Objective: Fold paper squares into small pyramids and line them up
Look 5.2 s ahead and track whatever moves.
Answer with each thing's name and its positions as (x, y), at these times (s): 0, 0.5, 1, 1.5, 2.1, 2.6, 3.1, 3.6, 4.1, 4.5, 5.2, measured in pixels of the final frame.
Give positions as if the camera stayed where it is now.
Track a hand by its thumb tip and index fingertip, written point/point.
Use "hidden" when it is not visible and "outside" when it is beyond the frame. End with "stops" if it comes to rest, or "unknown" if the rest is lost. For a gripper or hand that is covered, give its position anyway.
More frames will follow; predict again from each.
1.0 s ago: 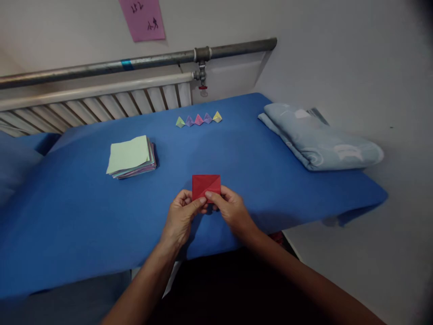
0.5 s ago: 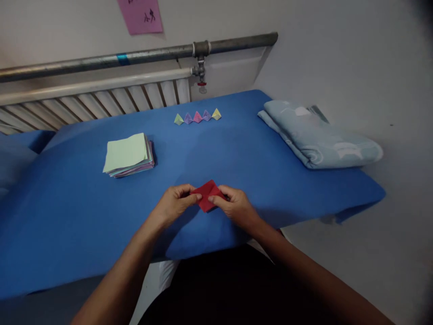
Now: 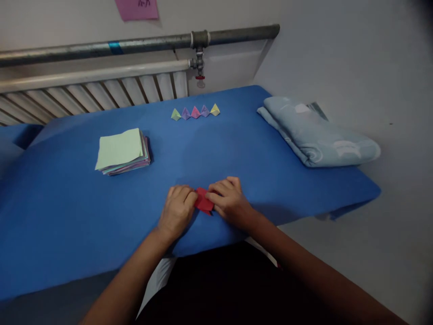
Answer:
left hand: (196, 198)/(199, 199) (197, 214)/(201, 208) (196, 208)/(198, 208) (195, 202)/(193, 207) (196, 201)/(193, 207) (196, 201)/(191, 206) (202, 206)/(206, 203) (197, 215)/(206, 204) (197, 216)/(207, 205) (193, 222)/(204, 207) (205, 205)/(202, 202)
right hand: (212, 195)/(206, 198) (212, 209)/(206, 205) (215, 201)/(212, 203) (213, 196)/(217, 201) (214, 196)/(218, 201) (213, 196)/(217, 200) (213, 196)/(216, 198) (217, 194)/(218, 194) (218, 210)/(198, 202) (215, 208)/(198, 199) (232, 205)/(218, 199)

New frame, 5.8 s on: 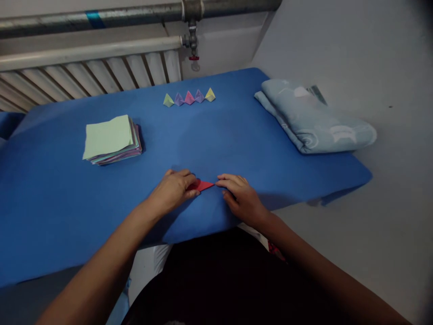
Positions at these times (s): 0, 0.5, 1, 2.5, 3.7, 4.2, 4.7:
red origami paper: (202, 186) (202, 184) (201, 183) (195, 164) (186, 176) (187, 181) (187, 189)
left hand: (198, 190)/(198, 186) (198, 189)/(197, 186) (199, 187)/(198, 185) (191, 169)/(191, 168) (187, 175)/(178, 169) (185, 179)/(183, 175) (181, 181)/(183, 182)
right hand: (225, 190)/(212, 184) (225, 191)/(212, 185) (219, 194)/(205, 188) (197, 167)/(194, 168) (197, 175)/(190, 173) (189, 176)/(189, 179) (190, 184)/(190, 187)

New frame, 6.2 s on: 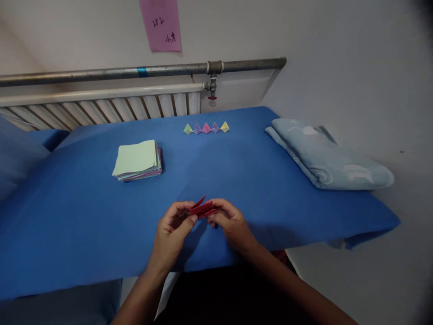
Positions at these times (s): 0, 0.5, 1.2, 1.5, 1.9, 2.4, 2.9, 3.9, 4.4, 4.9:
red origami paper: (202, 209) (202, 213) (200, 218) (197, 218) (191, 215) (194, 215) (191, 217) (190, 221) (191, 215) (193, 212)
left hand: (196, 214)/(193, 207) (194, 213)/(190, 206) (197, 222)/(194, 214) (199, 224)/(195, 218) (193, 217)/(192, 214) (194, 217)/(196, 212) (192, 214)/(191, 211) (192, 215)/(188, 212) (175, 202)/(182, 200) (191, 216)/(184, 203)
right hand: (208, 214)/(205, 206) (215, 210)/(207, 201) (208, 216)/(204, 209) (209, 213)/(205, 210) (206, 221)/(203, 205) (204, 213)/(201, 207) (209, 209)/(207, 205) (201, 220)/(195, 218) (204, 219)/(196, 212) (206, 214)/(201, 208)

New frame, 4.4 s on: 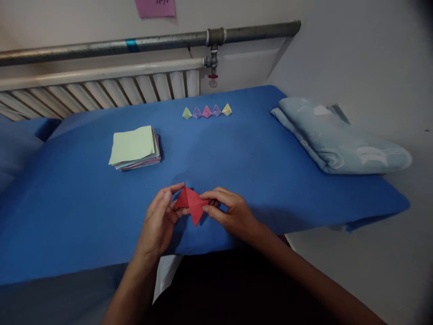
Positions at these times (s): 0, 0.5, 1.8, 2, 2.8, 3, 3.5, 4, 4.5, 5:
red origami paper: (192, 203) (194, 200) (204, 209) (210, 215) (198, 197) (199, 198) (198, 151) (201, 148) stops
left hand: (175, 190)/(182, 188) (192, 204)/(184, 191) (201, 208)/(202, 200) (200, 205)/(201, 201) (197, 198)/(190, 188) (195, 194)/(195, 188) (199, 147)/(193, 146) (200, 145)/(195, 143) (196, 144)/(197, 145) (202, 146)/(200, 153)
right hand: (206, 206)/(198, 200) (208, 202)/(202, 195) (204, 202)/(202, 195) (204, 199)/(201, 193) (223, 192)/(218, 191) (224, 189)/(219, 189) (215, 141)/(211, 142) (205, 150)/(203, 147) (206, 149)/(208, 155) (206, 147)/(208, 155)

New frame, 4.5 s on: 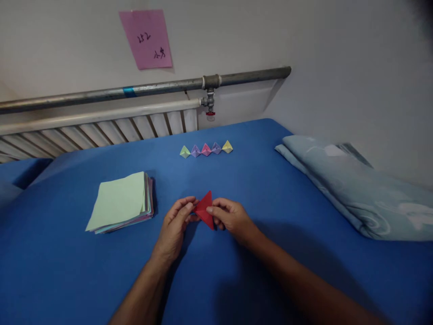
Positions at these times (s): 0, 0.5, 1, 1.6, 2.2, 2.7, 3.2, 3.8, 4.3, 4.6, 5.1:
left hand: (194, 203)/(196, 200) (201, 208)/(200, 214) (200, 208)/(201, 214) (200, 209)/(201, 216) (202, 211)/(202, 220) (200, 208)/(198, 208) (209, 226)/(209, 228) (201, 219)/(200, 213) (197, 213)/(197, 208) (196, 214)/(197, 212) (203, 215)/(195, 206)

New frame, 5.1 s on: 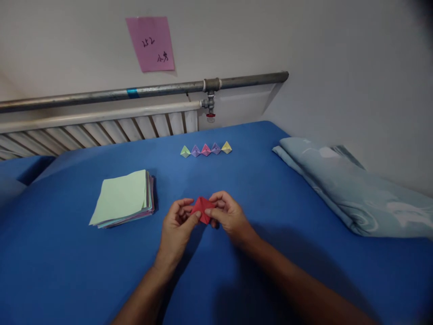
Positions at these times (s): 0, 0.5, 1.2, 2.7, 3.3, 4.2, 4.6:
red origami paper: (202, 209) (197, 220) (203, 265) (208, 292) stops
left hand: (202, 211)/(194, 202) (196, 206)/(195, 215) (205, 241)/(200, 249) (205, 310)/(207, 297) (203, 308)/(206, 296) (203, 298)/(206, 287) (199, 298)/(200, 292)
right hand: (206, 210)/(211, 203) (200, 222)/(199, 205) (207, 269)/(205, 248) (220, 307)/(208, 299) (216, 303)/(209, 300) (219, 287)/(213, 289) (218, 286)/(213, 289)

